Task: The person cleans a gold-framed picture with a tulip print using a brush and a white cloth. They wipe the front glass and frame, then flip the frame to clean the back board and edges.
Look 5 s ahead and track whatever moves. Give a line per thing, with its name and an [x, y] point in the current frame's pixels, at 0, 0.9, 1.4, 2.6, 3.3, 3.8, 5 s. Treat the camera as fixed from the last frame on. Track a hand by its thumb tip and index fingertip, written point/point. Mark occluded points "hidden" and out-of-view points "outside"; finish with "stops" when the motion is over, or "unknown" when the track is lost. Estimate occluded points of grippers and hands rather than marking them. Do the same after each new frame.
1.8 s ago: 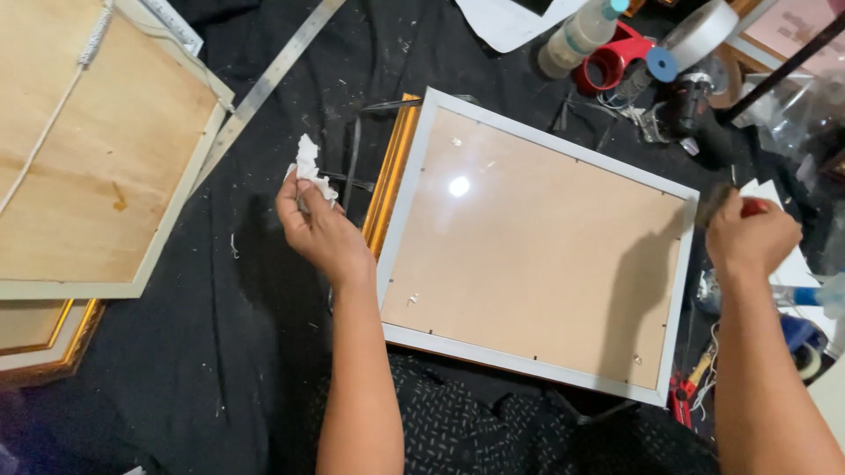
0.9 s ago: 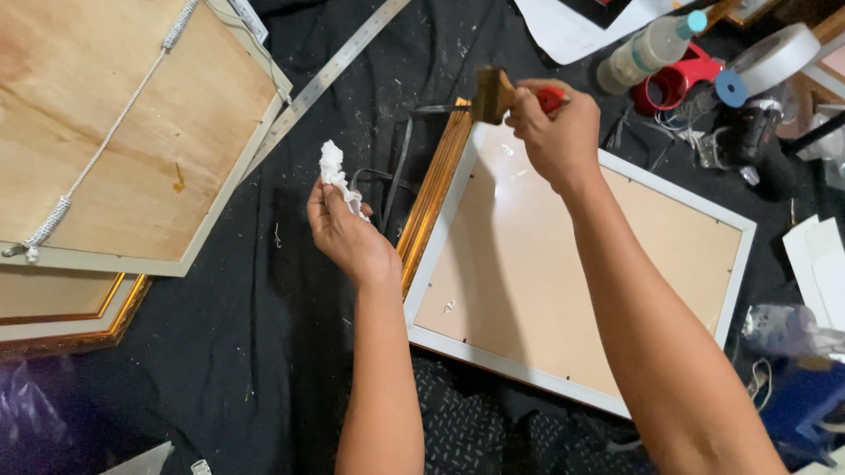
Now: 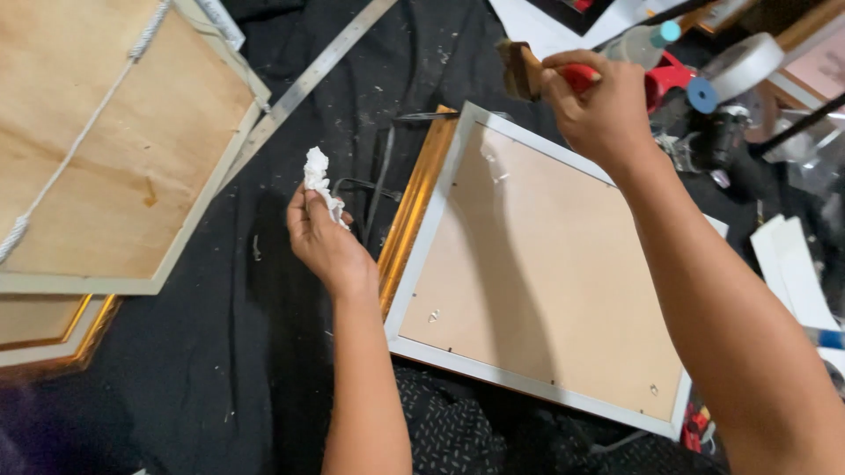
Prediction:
paintbrush with red-tipped wooden handle: [544, 74] [503, 83] [678, 418] [415, 228] [553, 226] [732, 237] [709, 392]
crumpled white cloth: [321, 183] [347, 181] [355, 180] [331, 174] [349, 180] [448, 222] [520, 319]
left hand: [311, 197]/[311, 184] [334, 189]/[337, 177] [341, 192]/[345, 180] [315, 190]/[318, 174] [333, 194]/[338, 183] [439, 211]/[451, 201] [519, 299]/[525, 295]
right hand: [550, 75]/[545, 75] [499, 63]/[491, 87] [676, 416]/[681, 429] [409, 238]/[404, 225] [546, 225]/[543, 218] [738, 220]/[732, 234] [689, 402]/[689, 376]

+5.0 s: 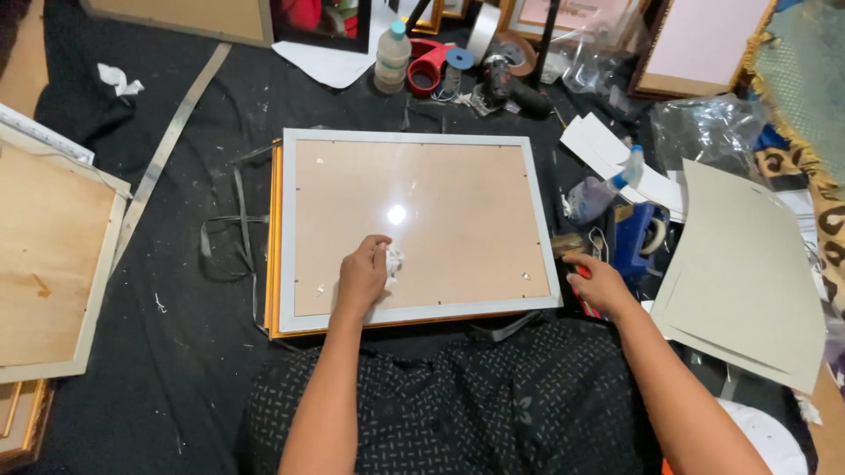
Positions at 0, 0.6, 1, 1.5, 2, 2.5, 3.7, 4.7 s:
paintbrush with red-tipped wooden handle: [577, 261] [587, 280] stops
crumpled white cloth: [392, 263] [452, 297] [483, 291] [498, 254] [511, 282] [310, 303] [281, 299] [295, 263]
left hand: [381, 246]/[390, 243] [438, 298]/[452, 283] [478, 279]/[470, 269] [519, 302]/[503, 266] [541, 326]/[530, 304] [373, 310]/[313, 308] [346, 298]/[279, 301] [359, 274]/[294, 268]
right hand: [568, 276]/[563, 258] [529, 255]/[524, 242] [491, 282]/[486, 277] [514, 246]/[507, 245] [508, 230]/[513, 223] [502, 240]/[512, 228] [494, 219]/[502, 216] [501, 209]/[507, 207]

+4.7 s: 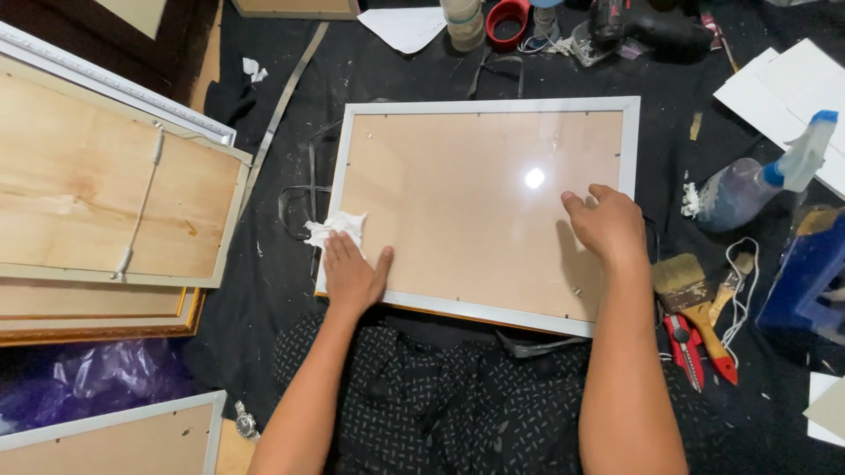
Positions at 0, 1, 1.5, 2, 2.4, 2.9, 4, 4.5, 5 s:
crumpled white cloth: [337, 232] [371, 193] [572, 177] [394, 160] [438, 159] [616, 112] [360, 110] [606, 104] [397, 161]
left hand: [392, 250]/[343, 236] [415, 219]/[377, 199] [615, 255]/[592, 208] [435, 187]/[399, 166] [503, 185]/[454, 173] [631, 156]/[616, 121] [404, 129]/[377, 122] [635, 151]/[617, 122] [440, 184]/[416, 166]
right hand: [571, 193]/[596, 189] [576, 187]/[602, 190] [588, 179]/[597, 180] [571, 177]/[595, 183] [593, 158]/[616, 173] [617, 158]/[622, 153] [572, 174]/[610, 169] [601, 164]/[628, 164] [583, 177]/[618, 173]

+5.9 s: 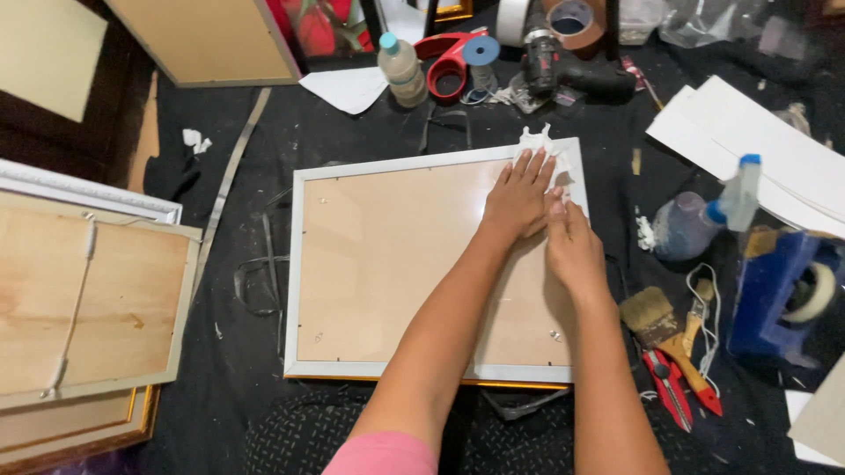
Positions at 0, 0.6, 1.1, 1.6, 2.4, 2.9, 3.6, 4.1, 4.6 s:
crumpled white cloth: [541, 150] [313, 172] [489, 143] [552, 240] [302, 346] [297, 266] [300, 223] [314, 342] [324, 173]
left hand: [561, 192]/[553, 161] [358, 171]/[320, 173] [543, 174]/[496, 147] [576, 303]/[573, 260] [359, 360]/[319, 339] [346, 289]/[307, 264] [340, 253]/[309, 224] [356, 374]/[322, 339] [368, 181]/[333, 173]
right hand: [553, 197]/[566, 202] [541, 207]/[563, 218] [564, 191]/[557, 210] [611, 175]/[585, 196] [512, 250]/[524, 248] [498, 257]/[520, 239] [515, 249]/[520, 251] [506, 264]/[523, 250] [497, 255]/[519, 250]

